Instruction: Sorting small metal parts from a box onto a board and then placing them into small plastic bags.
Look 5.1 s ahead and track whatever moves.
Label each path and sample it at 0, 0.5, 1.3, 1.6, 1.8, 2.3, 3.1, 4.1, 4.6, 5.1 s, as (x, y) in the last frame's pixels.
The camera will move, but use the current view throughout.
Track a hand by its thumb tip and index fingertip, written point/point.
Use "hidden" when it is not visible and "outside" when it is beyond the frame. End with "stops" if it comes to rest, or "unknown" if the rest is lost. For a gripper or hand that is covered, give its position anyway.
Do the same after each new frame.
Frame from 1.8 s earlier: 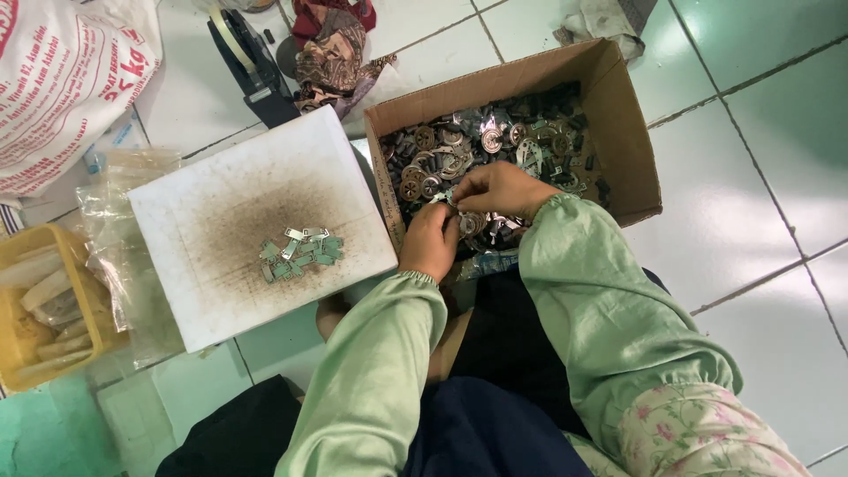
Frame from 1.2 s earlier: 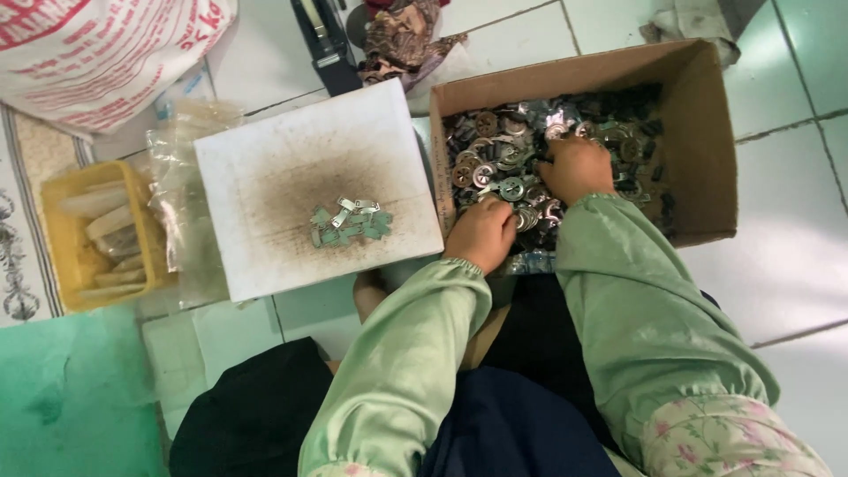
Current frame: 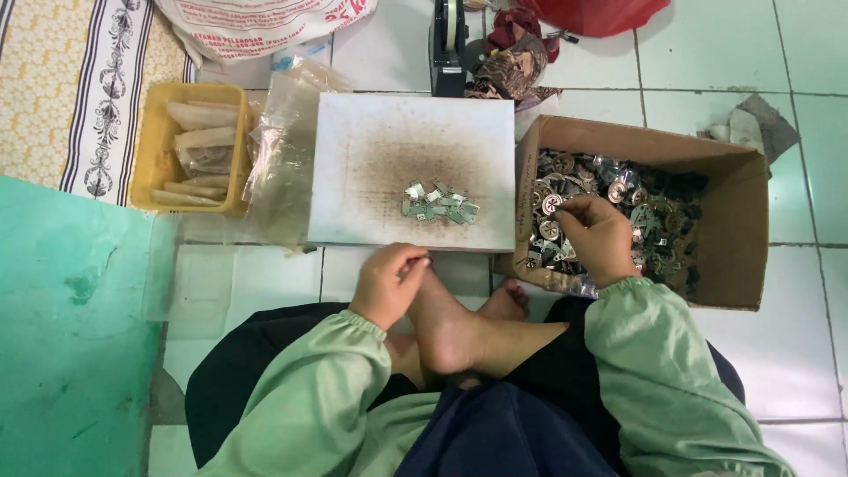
small clear plastic bag: hidden hidden hidden hidden hidden hidden (245, 160) (484, 321) (489, 319) (497, 302)
left hand: (424, 259)/(426, 254) (426, 195)/(425, 176) (392, 240)/(385, 247) (413, 235)/(402, 243) (404, 224)/(399, 228) (215, 187)/(223, 197) (172, 187)/(187, 183) (463, 336)/(459, 331) (427, 339)/(422, 327) (398, 319)/(397, 319)
right hand: (562, 219)/(561, 208) (460, 190)/(456, 181) (510, 215)/(502, 206) (494, 217)/(487, 209) (490, 209)/(480, 203) (381, 242)/(380, 237) (300, 130)/(297, 123) (505, 332)/(518, 331) (562, 330)/(558, 334) (598, 298)/(608, 299)

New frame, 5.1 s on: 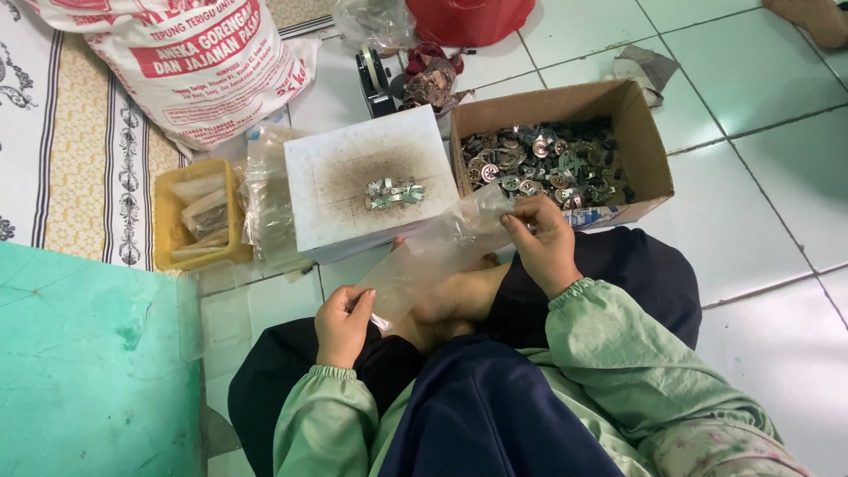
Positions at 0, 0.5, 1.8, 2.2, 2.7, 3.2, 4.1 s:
small clear plastic bag: (437, 252) (425, 295) (399, 295) (394, 280) (367, 260) stops
left hand: (370, 296)/(370, 298) (423, 315)/(426, 292) (394, 299)/(391, 285) (373, 295)/(380, 271) (341, 282)/(345, 257) (352, 282)/(356, 255) (345, 263)/(357, 246)
right hand: (504, 218)/(510, 215) (441, 311)/(435, 297) (421, 302)/(406, 293) (416, 287)/(405, 265) (447, 197)/(445, 189) (445, 197)/(446, 193) (417, 191)/(409, 183)

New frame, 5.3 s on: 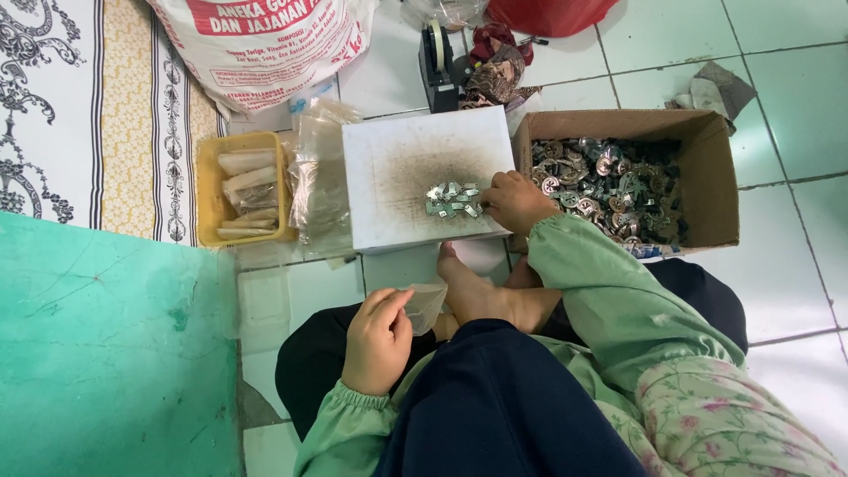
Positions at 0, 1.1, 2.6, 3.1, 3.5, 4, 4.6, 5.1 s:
small clear plastic bag: (424, 306) (431, 306) (429, 290) (432, 289) (434, 299) (431, 298) stops
left hand: (399, 306)/(413, 288) (407, 306)/(421, 287) (406, 291)/(418, 271) (409, 290)/(420, 272) (409, 298)/(421, 282) (407, 300)/(421, 281) stops
right hand: (490, 211)/(488, 200) (488, 210)/(488, 206) (480, 186)/(482, 183) (476, 234)/(464, 235) (445, 272)/(433, 270) (476, 214)/(480, 205) (468, 210)/(467, 202) (467, 208)/(466, 197)

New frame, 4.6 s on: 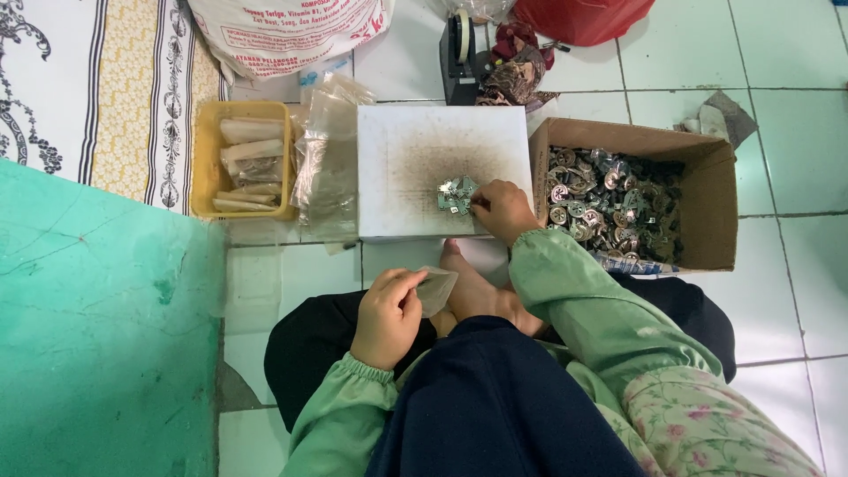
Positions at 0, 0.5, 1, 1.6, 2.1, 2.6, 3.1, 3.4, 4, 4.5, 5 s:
small clear plastic bag: (436, 289) (437, 288) (440, 288) (434, 292) (438, 280) (436, 277) (437, 280) (437, 285) (432, 285) (419, 281) (422, 240)
left hand: (411, 291)/(428, 272) (411, 288)/(427, 269) (416, 289)/(432, 271) (418, 284)/(433, 269) (412, 281)/(430, 261) (413, 281)/(430, 260) (411, 281)/(427, 263) (417, 280)/(432, 264) (401, 286)/(425, 268) (389, 280)/(412, 260) (381, 236)/(413, 216)
right hand: (475, 208)/(475, 200) (475, 207)/(474, 196) (471, 209)/(474, 201) (438, 282)/(433, 277) (478, 184)/(471, 173) (472, 179)/(470, 173) (483, 205)/(483, 199) (454, 267)/(444, 267) (470, 189)/(464, 182) (452, 189)/(457, 185) (484, 173)/(478, 174)

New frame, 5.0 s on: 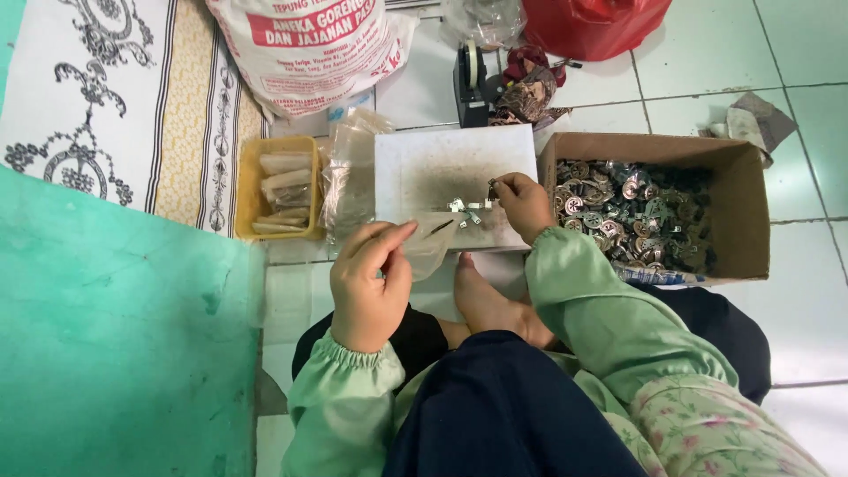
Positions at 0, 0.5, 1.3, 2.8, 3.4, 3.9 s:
small clear plastic bag: (427, 244) (478, 263) (431, 271) (425, 274) (426, 279) (432, 279)
left hand: (392, 243)/(416, 223) (455, 251)/(476, 236) (396, 267)/(423, 246) (392, 280)/(413, 256) (396, 283)/(415, 261) (404, 284)/(423, 262)
right hand: (500, 187)/(495, 188) (491, 240)/(490, 238) (500, 214)/(497, 208) (474, 208)/(473, 205) (473, 213)/(468, 210) (475, 201)/(474, 196)

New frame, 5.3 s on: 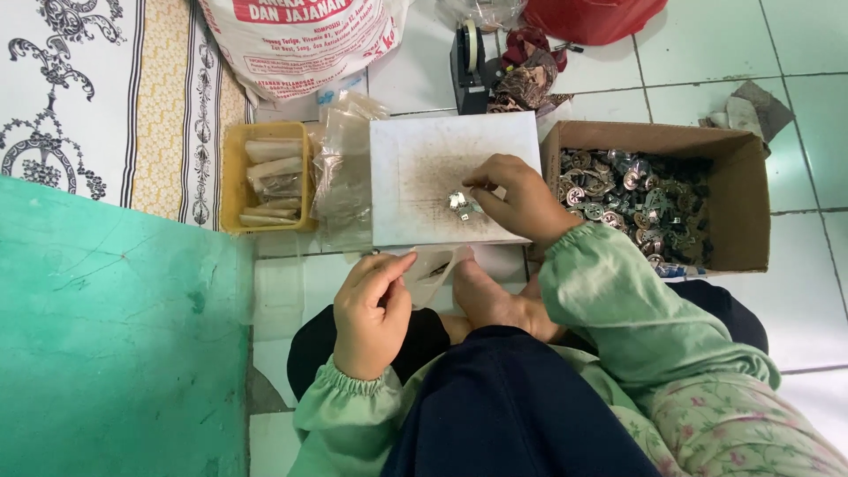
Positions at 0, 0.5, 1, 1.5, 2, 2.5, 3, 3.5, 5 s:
small clear plastic bag: (431, 273) (420, 271) (440, 278) (446, 286) (441, 289) (455, 295) (468, 301) stops
bunch of small flat metal parts: (462, 204) (462, 204) (462, 204) (462, 204) (462, 194) (467, 205) (494, 199) (492, 199) (499, 196)
left hand: (395, 277)/(416, 252) (395, 275)/(411, 252) (410, 281)/(428, 258) (415, 288)/(436, 266) (415, 296)/(426, 271) (427, 297)/(447, 275) (438, 300)/(461, 282) stops
right hand: (475, 190)/(466, 184) (472, 209)/(476, 201) (473, 223)/(477, 218) (480, 215)/(472, 209) (462, 203)/(465, 187) (490, 201)/(489, 196) (517, 201)/(508, 191) (502, 209)/(502, 193) (505, 197)/(506, 198)

